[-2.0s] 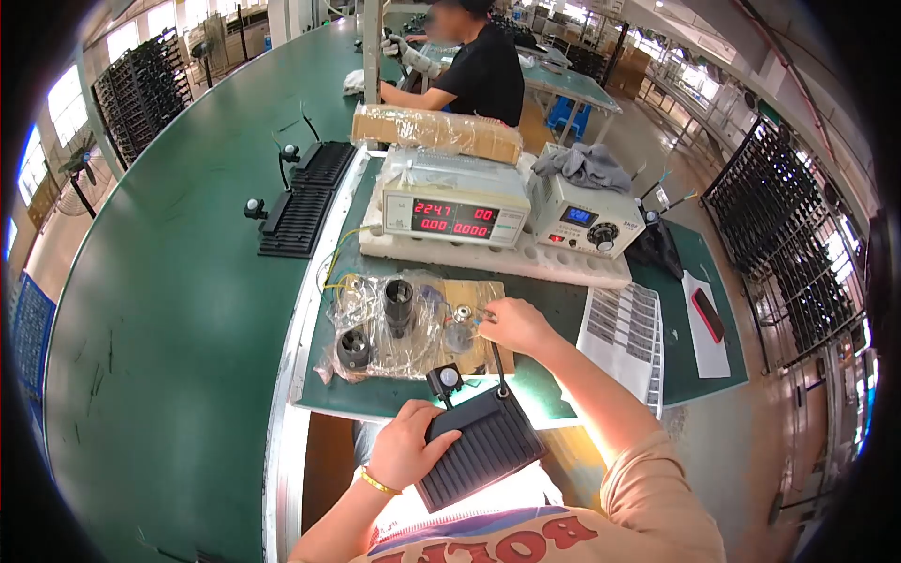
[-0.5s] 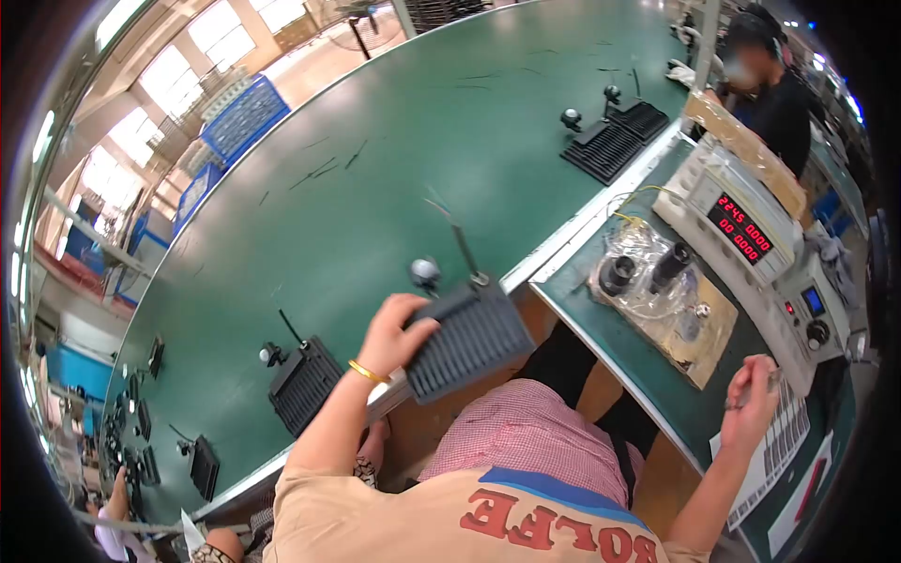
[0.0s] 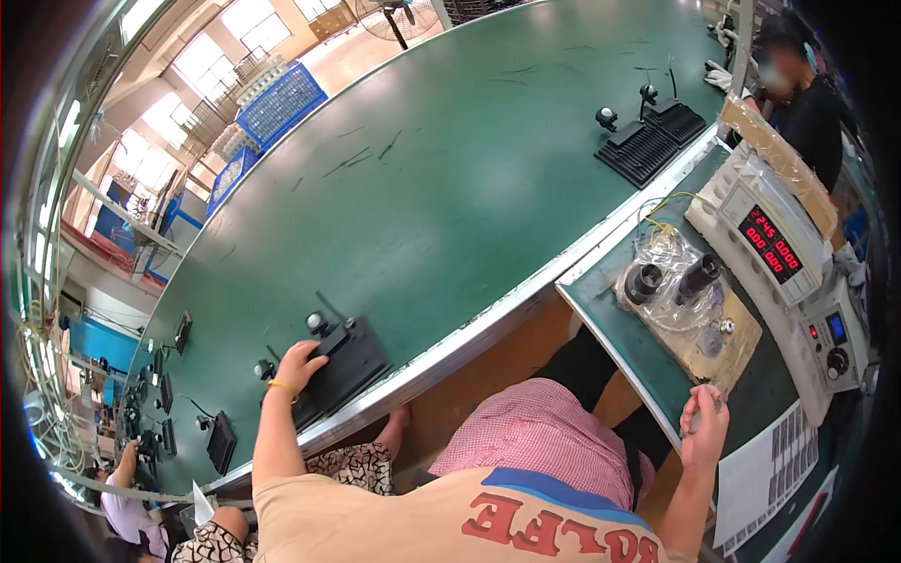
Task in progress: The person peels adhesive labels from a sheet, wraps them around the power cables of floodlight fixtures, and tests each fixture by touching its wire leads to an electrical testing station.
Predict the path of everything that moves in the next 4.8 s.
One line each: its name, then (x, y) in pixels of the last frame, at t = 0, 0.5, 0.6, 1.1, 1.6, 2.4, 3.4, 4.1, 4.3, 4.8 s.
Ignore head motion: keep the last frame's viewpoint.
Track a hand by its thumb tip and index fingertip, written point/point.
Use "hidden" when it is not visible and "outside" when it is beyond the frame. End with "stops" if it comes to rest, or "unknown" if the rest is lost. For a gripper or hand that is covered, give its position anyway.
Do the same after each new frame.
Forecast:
black floodlight with sensor: (342, 366) (288, 403) stops
black floodlight with sensor: (636, 152) (636, 152) (636, 152) (642, 154) (548, 275) (645, 467) (652, 446) (655, 439) stops
small metal snips: (700, 412) (707, 411) (708, 412) (711, 414) (721, 402) (757, 389) (762, 354) (740, 339) stops
left hand: (325, 360)/(319, 346) (272, 259)/(268, 252) (377, 192)/(373, 184) (628, 141)/(611, 135) (516, 255)/(518, 246) (633, 437)/(646, 416) (655, 422)/(665, 398) (663, 412)/(669, 387) stops
right hand: (704, 387)/(698, 391) (697, 399)/(687, 401) (695, 401)/(685, 403) (696, 402)/(686, 401) (711, 391)/(697, 389) (735, 378)/(733, 378) (746, 346)/(748, 350) (731, 343)/(731, 354) stops

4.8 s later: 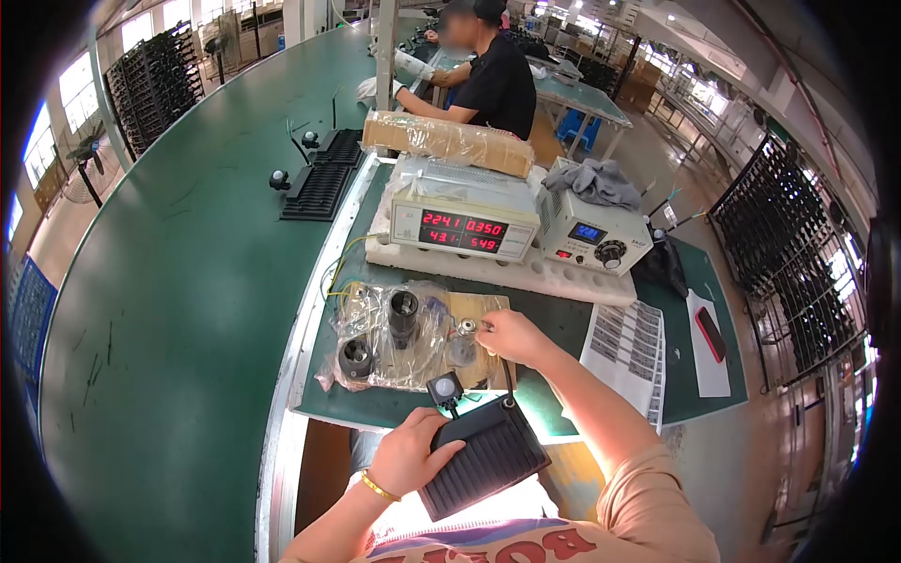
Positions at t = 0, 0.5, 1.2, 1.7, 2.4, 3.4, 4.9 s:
black floodlight with sensor: (481, 456) (475, 479) (273, 513) outside hidden hidden hidden
black floodlight with sensor: (317, 191) (317, 191) (317, 191) (317, 191) (322, 179) hidden (515, 483)
small metal snips: (484, 327) (523, 351) (503, 403) (546, 394) (542, 392) hidden (553, 385)
left hand: (460, 446)/(446, 423) (441, 468)/(428, 441) (241, 518)/(220, 500) outside (326, 212)/(329, 195) unknown
right hand: (480, 337)/(487, 338) (497, 366)/(495, 367) (494, 377)/(480, 389) (530, 379)/(524, 371) (530, 383)/(519, 376) unknown

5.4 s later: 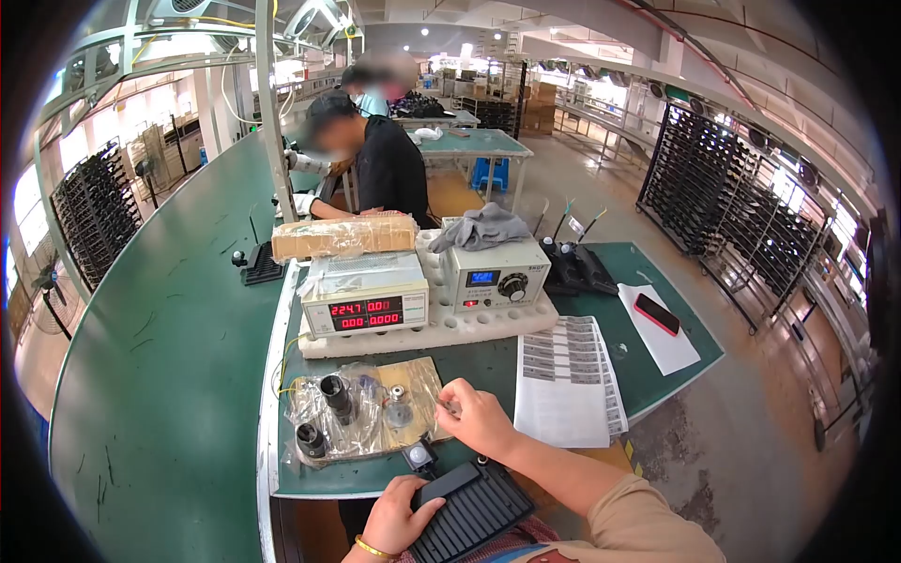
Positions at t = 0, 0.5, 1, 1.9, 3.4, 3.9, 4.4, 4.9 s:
black floodlight with sensor: (469, 511) (446, 501) (441, 492) (442, 490) (473, 549) hidden hidden hidden
small metal snips: (450, 408) (439, 391) (413, 392) (412, 396) (527, 408) (513, 410) (503, 412) (496, 412)
left hand: (441, 502)/(425, 486) (429, 491)/(413, 474) (426, 483)/(408, 468) (427, 483)/(409, 468) (403, 544)/(383, 520) unknown
right hand: (438, 412)/(445, 399) (428, 398)/(434, 396) (414, 401)/(421, 394) (415, 404)/(423, 396) (490, 406)/(487, 410) unknown

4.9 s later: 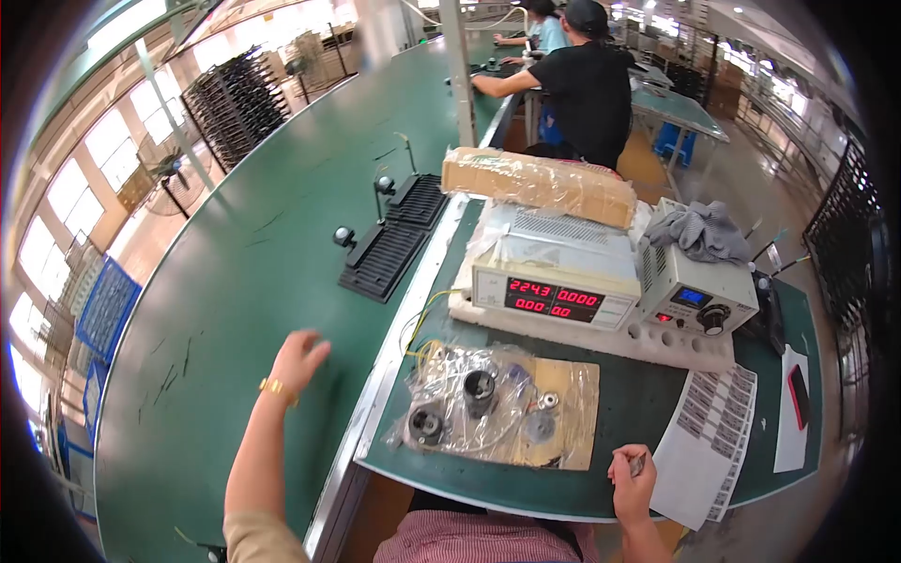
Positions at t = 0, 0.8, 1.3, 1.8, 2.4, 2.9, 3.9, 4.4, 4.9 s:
black floodlight with sensor: (383, 260) (323, 411) (389, 522) outside outside (544, 540) (540, 530) (540, 529) outside
small metal snips: (636, 464) (620, 466) (656, 482) (651, 535) (644, 505) (610, 418) (575, 415) (571, 416) (636, 463)
left hand: (325, 349)/(312, 337) (299, 408)/(286, 400) (330, 511)/(321, 490) outside/(518, 545) (520, 555)/(520, 531) (523, 523)/(517, 499) (524, 521)/(518, 496) (525, 521)/(519, 495) (516, 532)/(510, 508)
right hand: (619, 455)/(618, 455) (606, 460)/(608, 457) (632, 485)/(619, 467) (613, 538)/(617, 532) (618, 508)/(605, 512) (593, 418)/(597, 428) (565, 420)/(579, 425) (563, 420)/(578, 424) (620, 457)/(617, 454)

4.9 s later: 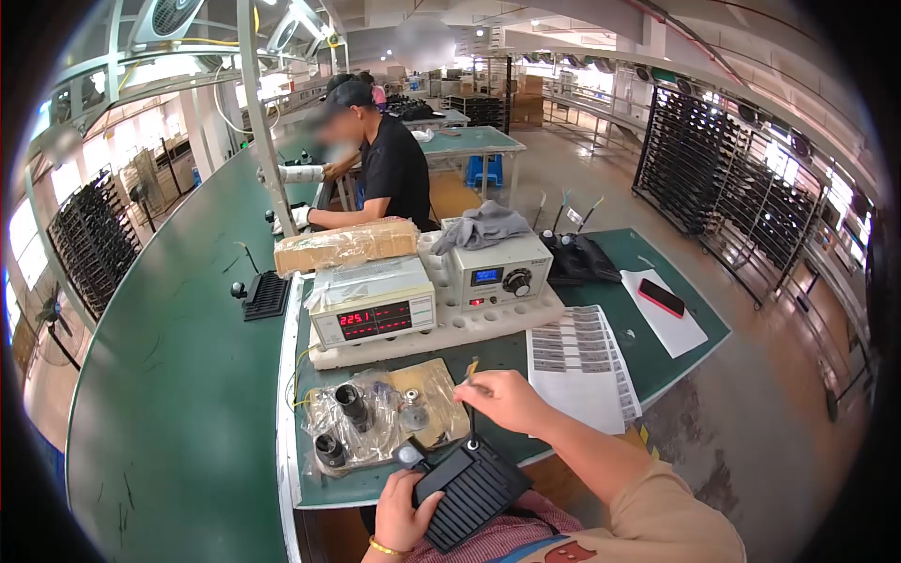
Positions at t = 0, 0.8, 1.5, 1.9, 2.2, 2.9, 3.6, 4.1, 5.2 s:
black floodlight with sensor: (472, 493) outside outside stops
black floodlight with sensor: (268, 296) (268, 296) (268, 296) (268, 296) (251, 371) (423, 536) (477, 498) (473, 491) (469, 486)
small metal snips: (480, 390) (523, 405) (522, 407) (514, 422) (505, 424) (452, 424) (460, 400) (439, 383) (436, 385)
left hand: (440, 495)/(420, 477) outside outside (226, 389)/(213, 383) (233, 368)/(219, 372) (378, 541)/(360, 524) (447, 496)/(427, 479) (442, 487)/(421, 472) (443, 488)/(422, 472)
right hand: (460, 389)/(464, 393) (517, 373)/(511, 388) (504, 407)/(500, 413) (497, 420)/(493, 423) (489, 423)/(488, 420) (432, 431)/(414, 433) (440, 402)/(445, 403) (426, 397)/(433, 400) (427, 401)/(435, 404)

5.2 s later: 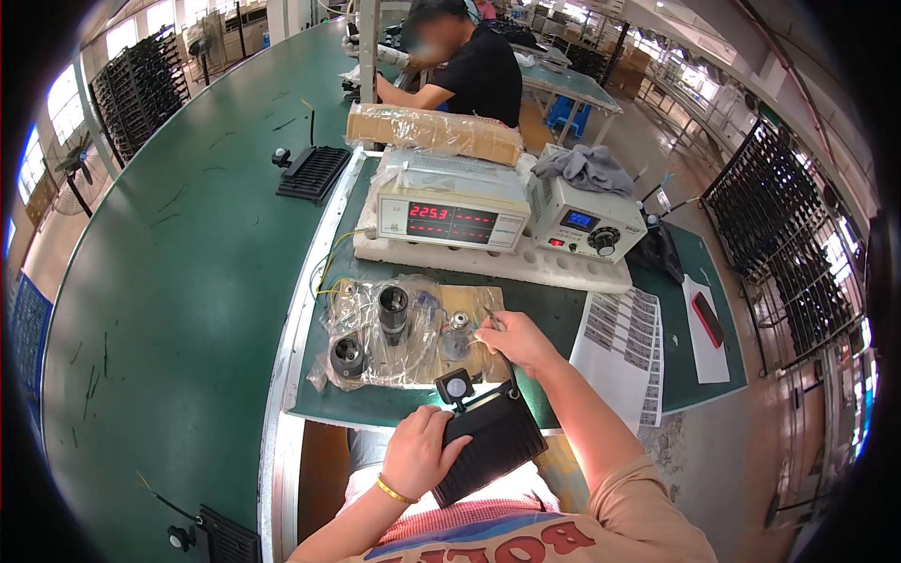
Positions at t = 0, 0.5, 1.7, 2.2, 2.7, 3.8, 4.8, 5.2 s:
black floodlight with sensor: (487, 442) (486, 444) (229, 463) (230, 543) hidden (225, 533) stops
black floodlight with sensor: (314, 173) (314, 173) (314, 173) (314, 173) (314, 173) (238, 394) (455, 489) (476, 488)
small metal snips: (493, 320) (493, 325) (563, 385) (568, 377) (544, 395) (533, 391) (494, 392) (523, 385)
left hand: (466, 440)/(450, 416) (468, 442)/(450, 418) (202, 471)/(189, 466) (209, 541)/(198, 539) (292, 239)/(293, 229) (215, 415)/(202, 410) (414, 477)/(398, 458) (444, 476)/(428, 455)
right hand: (477, 333)/(483, 339) (478, 333)/(481, 338) (561, 357)/(553, 360) (550, 368)/(545, 374) (528, 388)/(527, 389) (520, 387)/(519, 384) (459, 400)/(451, 376) (504, 367)/(511, 363)

